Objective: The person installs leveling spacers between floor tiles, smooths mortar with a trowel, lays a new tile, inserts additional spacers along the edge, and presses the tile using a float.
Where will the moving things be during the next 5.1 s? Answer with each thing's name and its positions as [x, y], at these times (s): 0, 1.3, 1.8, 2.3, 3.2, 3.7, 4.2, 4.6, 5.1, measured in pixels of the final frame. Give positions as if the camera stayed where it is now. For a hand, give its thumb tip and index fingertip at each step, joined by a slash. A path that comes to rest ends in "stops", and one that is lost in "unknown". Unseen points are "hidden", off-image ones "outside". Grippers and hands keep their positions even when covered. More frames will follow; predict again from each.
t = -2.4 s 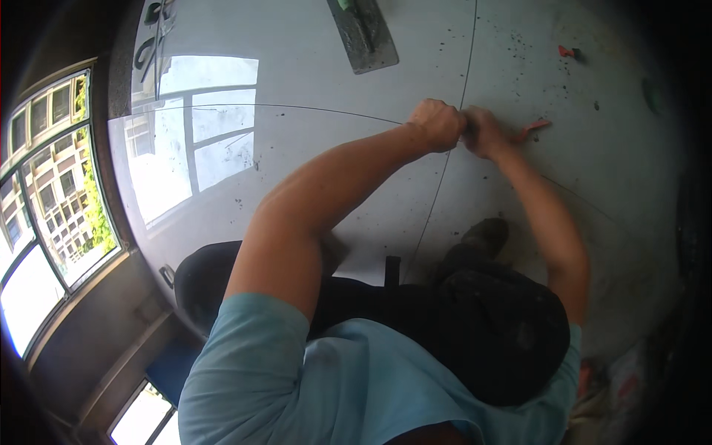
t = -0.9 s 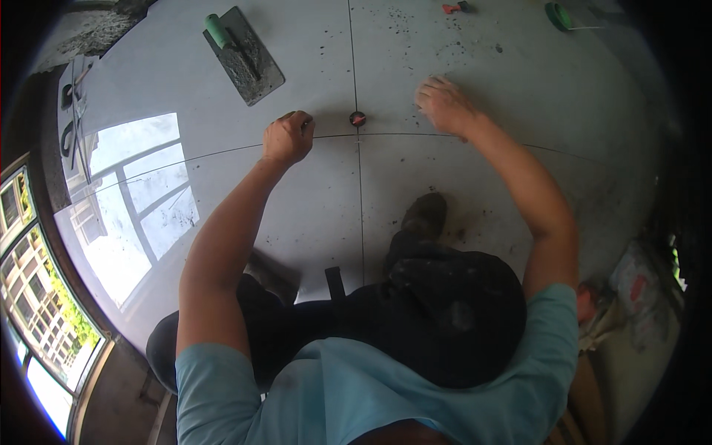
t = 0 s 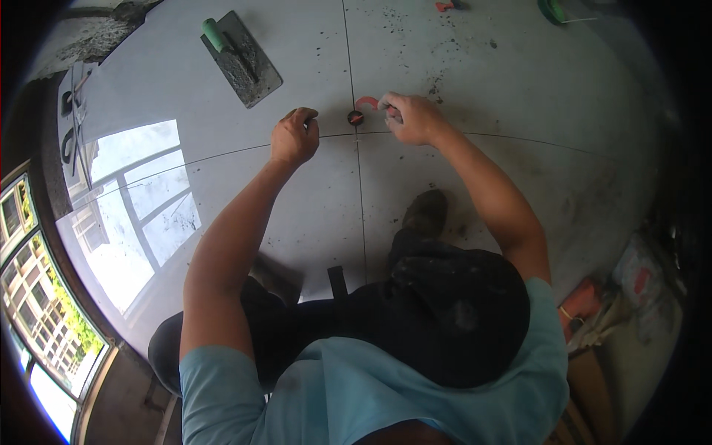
red hook wrench: [373, 103] hidden [359, 128] [374, 96] hidden hidden [471, 3] [406, 19] [281, 151]
red and black leveling spacer: [447, 6] [447, 6] [447, 6] [447, 6] hidden hidden hidden [406, 27] hidden
left hand: [312, 120]/[314, 115] [354, 130]/[349, 127] [316, 98]/[308, 105] [339, 125]/[336, 119] [344, 128]/[343, 129] [341, 126]/[341, 128] [344, 161]/[323, 132] [280, 154]/[243, 145] [195, 154]/[165, 164]
right hand: [393, 116]/[385, 105] [336, 134]/[353, 129] [355, 134]/[356, 135] [389, 102]/[385, 96] [359, 114]/[358, 107] [361, 110]/[359, 106] outside [404, 31]/[411, 26] [296, 144]/[296, 138]

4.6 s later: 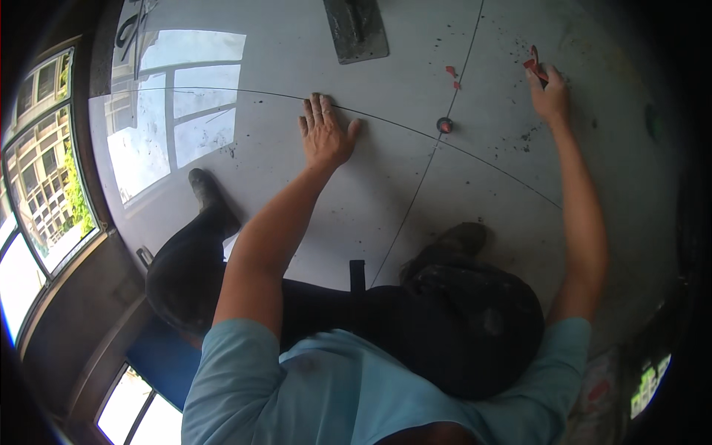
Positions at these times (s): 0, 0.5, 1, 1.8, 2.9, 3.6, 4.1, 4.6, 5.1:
red hook wrench: [536, 60] [358, 120] [362, 137] [257, 68] [195, 47] [167, 61] [178, 56] [115, 85] [106, 93]
red and black leveling spacer: [535, 70] hidden hidden hidden hidden hidden hidden [102, 96] [86, 106]
left hand: [356, 121]/[322, 96] [266, 83]/[229, 79] [200, 87]/[186, 76] [138, 86]/[133, 88] [141, 85]/[134, 84] [141, 88]/[134, 86] [131, 88]/[125, 87] [117, 98]/[122, 92] [112, 103]/[119, 98]
right hand: [529, 70]/[536, 68] [377, 120]/[380, 115] [381, 139]/[383, 132] [268, 71]/[268, 62] [201, 46]/[206, 37] [170, 66]/[178, 60] [181, 61]/[188, 54] [117, 89]/[122, 85] [107, 100]/[113, 99]

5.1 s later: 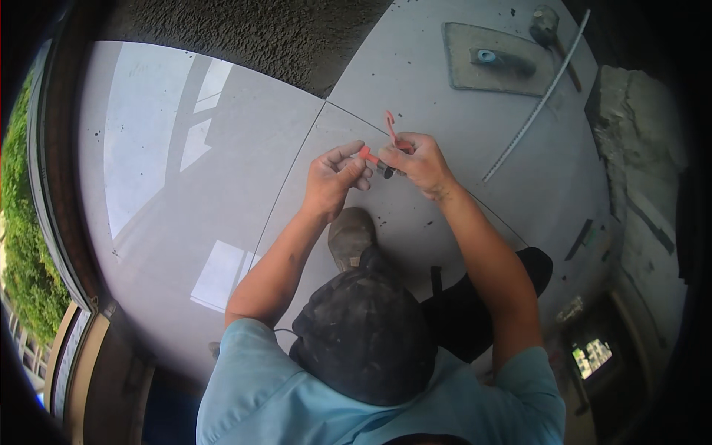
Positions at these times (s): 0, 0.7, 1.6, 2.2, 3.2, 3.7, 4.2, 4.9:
red hook wrench: [394, 132] [389, 155] [383, 184] stops
red and black leveling spacer: [377, 162] [343, 125] [461, 109] stops
rubber mallet with wooden handle: [553, 42] [553, 42] [541, 36] [556, 34] outside hidden outside [572, 121]
left hand: [362, 159]/[364, 147] [332, 133]/[327, 137] [413, 147]/[424, 127] [416, 145]/[433, 122] [411, 154]/[425, 131] [410, 151]/[427, 131] [419, 148]/[435, 129] [411, 143]/[430, 126]
right hand: [381, 155]/[384, 155] [389, 163]/[397, 162] [561, 57]/[567, 50] [553, 37]/[557, 36] outside unknown

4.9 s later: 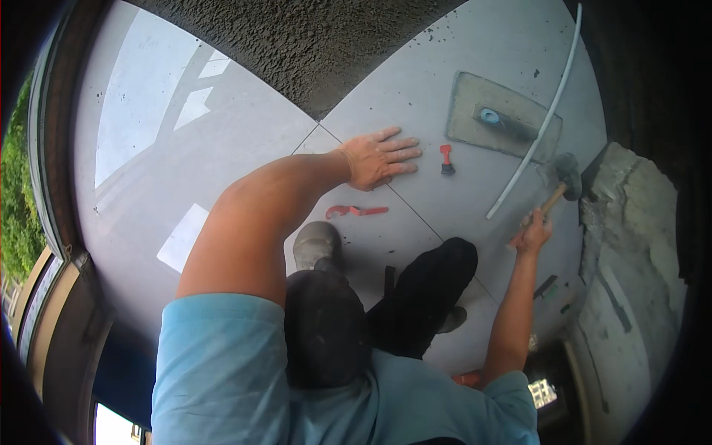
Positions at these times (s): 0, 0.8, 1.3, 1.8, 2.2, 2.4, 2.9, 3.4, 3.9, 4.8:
red and black leveling spacer: [447, 160] [444, 161] [349, 193] [319, 132] [332, 133] [332, 134] [335, 131] [324, 124] hidden hidden
rubber mallet with wooden handle: [558, 191] [536, 209] stops
left hand: [391, 178]/[414, 166] [349, 161]/[337, 123] [328, 188]/[327, 186] [300, 130]/[304, 127] [311, 127]/[316, 128] [309, 127]/[313, 128] [314, 127]/[323, 127] [323, 121]/[297, 129] [332, 128]/[313, 136] [331, 142]/[330, 142]
right hand: [538, 207]/[537, 209] [438, 161]/[452, 153] [348, 197]/[348, 175] [358, 184]/[376, 153] [362, 180]/[382, 151] [362, 178]/[380, 152] [364, 178]/[375, 159] [344, 145]/[351, 133] [326, 134]/[321, 123] [348, 129]/[335, 125]

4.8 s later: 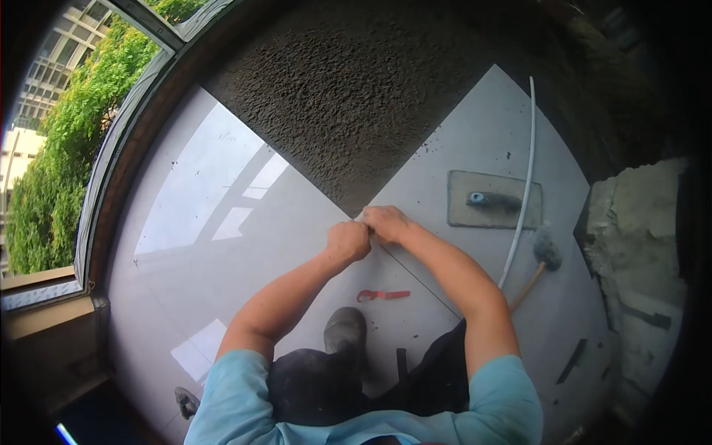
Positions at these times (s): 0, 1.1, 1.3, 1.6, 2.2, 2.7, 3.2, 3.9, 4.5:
red and black leveling spacer: hidden [376, 226] [366, 226] [375, 243] [379, 257] [358, 234] [368, 224] [370, 227] [371, 230]
left hand: [364, 238]/[362, 240] [370, 221]/[363, 234] [363, 223]/[355, 236] [348, 241]/[347, 259] [357, 250]/[357, 267] [339, 230]/[342, 242] [350, 216]/[345, 229] [359, 220]/[351, 229] [372, 223]/[356, 229]
right hand: [375, 230]/[366, 227] [375, 225]/[373, 224] [371, 233]/[368, 218] [374, 251]/[373, 231] [382, 263]/[381, 250] [389, 251]/[391, 268] [400, 251]/[401, 268] [363, 233]/[362, 224] [374, 240]/[379, 221]

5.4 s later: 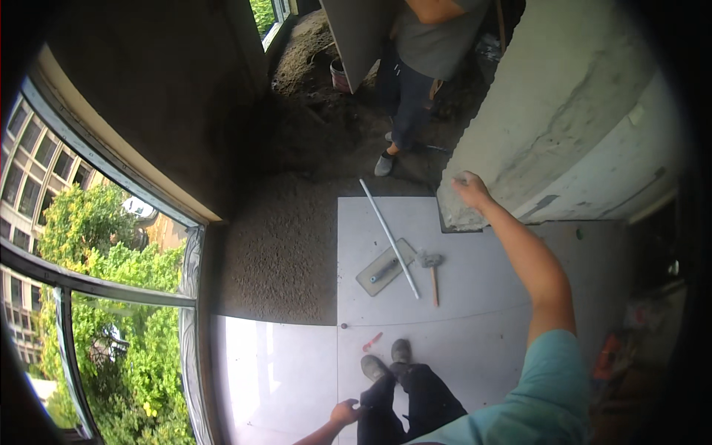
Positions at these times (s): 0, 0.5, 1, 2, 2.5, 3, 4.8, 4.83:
large gray notched tile: hidden [325, 58] [299, 87] [300, 188] [300, 210] [306, 226] [271, 274] [271, 274]
left hand: [366, 408]/[356, 401] [166, 250]/[163, 248] [195, 16]/[187, 42] [243, 235]/[249, 239] [255, 266]/[257, 269] [255, 285]/[256, 288] [240, 317]/[243, 318] [240, 317]/[243, 318]
right hand: [451, 179]/[455, 180] [372, 235]/[373, 242] [425, 196]/[420, 205] [449, 222]/[455, 223] [432, 236]/[439, 239] [416, 256]/[422, 261] [358, 306]/[371, 308] [358, 306]/[370, 308]

